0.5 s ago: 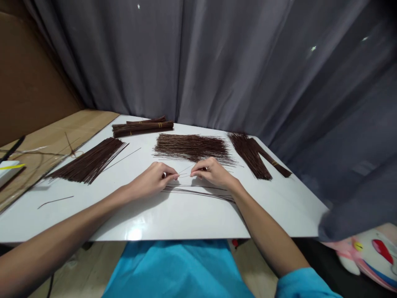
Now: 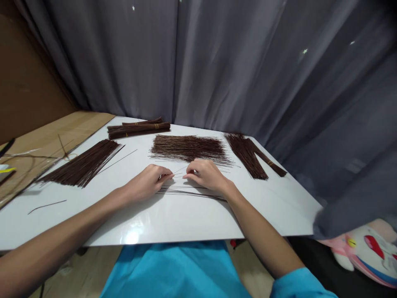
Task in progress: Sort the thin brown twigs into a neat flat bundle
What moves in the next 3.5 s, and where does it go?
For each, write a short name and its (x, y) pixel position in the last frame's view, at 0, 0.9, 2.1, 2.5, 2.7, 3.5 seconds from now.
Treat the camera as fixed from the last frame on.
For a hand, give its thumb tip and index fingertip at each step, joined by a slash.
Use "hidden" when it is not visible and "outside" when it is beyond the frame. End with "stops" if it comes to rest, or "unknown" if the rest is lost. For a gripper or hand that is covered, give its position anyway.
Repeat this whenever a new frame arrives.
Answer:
thin brown twig: (179, 174) (177, 165) (180, 162) (176, 161) stops
left hand: (173, 176)/(168, 187) (171, 167)/(175, 168) (162, 161)/(163, 163) (154, 156)/(154, 158) (153, 155)/(153, 157) (154, 154)/(151, 156)
right hand: (183, 176)/(187, 176) (180, 169)/(179, 163) (196, 162)/(195, 160) (196, 161)/(194, 159) (197, 158)/(195, 157) (193, 160)/(192, 159)

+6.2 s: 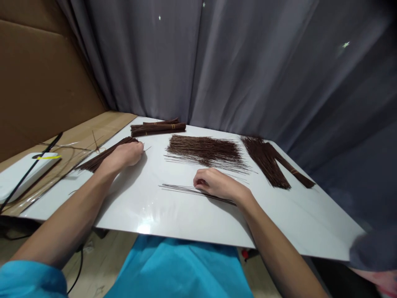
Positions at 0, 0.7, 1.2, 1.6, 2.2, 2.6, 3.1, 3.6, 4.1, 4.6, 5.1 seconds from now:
thin brown twig: (141, 152) (151, 144) (164, 147) (173, 152) (171, 151) (169, 147) (179, 161) (180, 164) (182, 167) stops
thin brown twig: (195, 186) (197, 184) (196, 182) (197, 184) (198, 183) (198, 166) (188, 168) (189, 171) (199, 187) (199, 193) (198, 194)
left hand: (141, 152)/(141, 153) (155, 146)/(155, 143) (168, 145)/(167, 148) (174, 152)/(174, 154) (173, 152)/(174, 152) (170, 143)/(170, 147) (181, 160)/(181, 164) (183, 162)/(182, 166) (183, 166)/(184, 169) stops
right hand: (199, 184)/(198, 190) (203, 182)/(201, 186) (204, 182)/(202, 185) (199, 182)/(201, 183) (204, 182)/(204, 187) (195, 165)/(190, 161) (185, 171)/(183, 166) (185, 172)/(183, 167) (186, 172)/(184, 171) stops

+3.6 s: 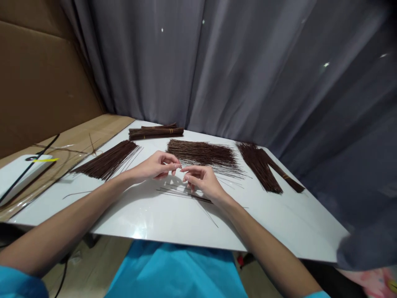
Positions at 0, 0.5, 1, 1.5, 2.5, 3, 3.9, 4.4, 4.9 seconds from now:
thin brown twig: (179, 168) (181, 171) (180, 171) (181, 171) (181, 169) (179, 172) (179, 178) (179, 171) (182, 181)
thin brown twig: (187, 175) (197, 191) (197, 196) (196, 198) (196, 196) (185, 173) (184, 177) (184, 177) (188, 178)
left hand: (182, 166)/(180, 171) (182, 171)/(182, 174) (182, 171)/(183, 173) (184, 171)/(181, 175) (185, 169)/(181, 172) (178, 177)/(177, 181) (176, 183)/(172, 189) (179, 171)/(174, 178) (180, 189)/(177, 194)
right hand: (183, 176)/(180, 172) (184, 177)/(182, 175) (184, 176)/(182, 175) (184, 176)/(182, 175) (184, 173)/(183, 174) (189, 176)/(185, 178) (185, 175)/(184, 179) (185, 178)/(182, 182) (187, 179)/(188, 186)

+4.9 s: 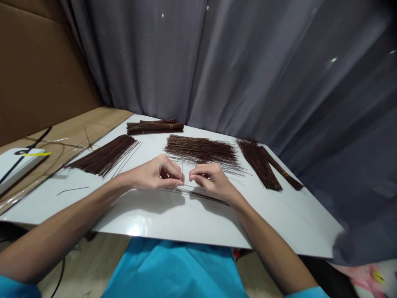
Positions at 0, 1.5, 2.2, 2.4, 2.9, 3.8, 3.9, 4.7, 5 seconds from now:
thin brown twig: (184, 178) (187, 162) (191, 163) (190, 163) (191, 165) (191, 169) (191, 168) (187, 173) (187, 173)
thin brown twig: (190, 175) (191, 166) (196, 165) (198, 166) (198, 167) (198, 169) (198, 169) (193, 174) (191, 173)
left hand: (182, 186)/(179, 192) (189, 160)/(184, 163) (184, 165)/(193, 162) (186, 166)/(194, 164) (187, 167)/(192, 167) (187, 168)/(189, 174) (187, 168)/(188, 174) (186, 171)/(185, 178) (185, 173)/(184, 180)
right hand: (189, 177)/(190, 184) (192, 170)/(188, 171) (193, 170)/(197, 173) (194, 170)/(200, 171) (194, 171)/(198, 171) (195, 171)/(201, 171) (195, 171)/(201, 170) (194, 173)/(197, 163) (188, 177)/(188, 177)

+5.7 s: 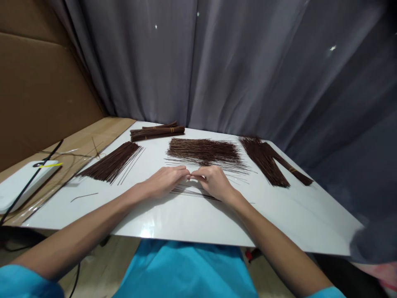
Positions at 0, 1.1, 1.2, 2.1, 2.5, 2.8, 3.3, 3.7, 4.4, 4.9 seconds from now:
thin brown twig: (133, 166) (141, 152) (141, 148) (172, 151) (183, 164) (183, 164) (184, 170) stops
thin brown twig: hidden (202, 186) (202, 184) (201, 162) (193, 173) (194, 177) (200, 194) (201, 194) (199, 197) (199, 198)
left hand: (187, 176)/(187, 181) (139, 156)/(138, 154) (139, 155)/(138, 148) (174, 148)/(173, 153) (187, 162)/(184, 169) (186, 166)/(188, 165) (186, 170)/(188, 171) (187, 170)/(189, 171) (187, 172)/(187, 176) (188, 172)/(186, 176)
right hand: (192, 176)/(191, 179) (205, 185)/(206, 189) (207, 183)/(206, 188) (203, 162)/(198, 162) (190, 171)/(187, 169) (189, 172)/(187, 172) (190, 174)/(187, 173) stops

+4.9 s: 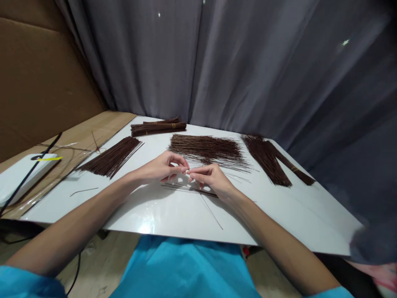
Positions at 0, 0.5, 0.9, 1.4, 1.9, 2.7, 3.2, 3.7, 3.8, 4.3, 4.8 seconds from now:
thin brown twig: (186, 170) (185, 169) (187, 169) (185, 166) (190, 176) (191, 173) (186, 162) (191, 176) (190, 174) (187, 164) (192, 171)
thin brown twig: (201, 195) (201, 195) (200, 195) (189, 170) (193, 171) (196, 171) (191, 171) (197, 174) (196, 173) (194, 168) (196, 168)
left hand: (190, 169)/(188, 173) (190, 168)/(189, 172) (191, 168)/(190, 171) (185, 166)/(188, 169) (190, 179)/(186, 186) (188, 180)/(191, 186) (181, 163)/(187, 167) (179, 178)/(188, 182) (184, 176)/(191, 182) unknown
right hand: (191, 173)/(187, 171) (191, 174)/(187, 172) (190, 172)/(187, 172) (192, 173)/(189, 177) (197, 170)/(194, 177) (201, 170)/(195, 175) (188, 169)/(187, 178) (199, 173)/(200, 182) (197, 173)/(199, 182) (197, 169)/(195, 173) (199, 168)/(197, 171)

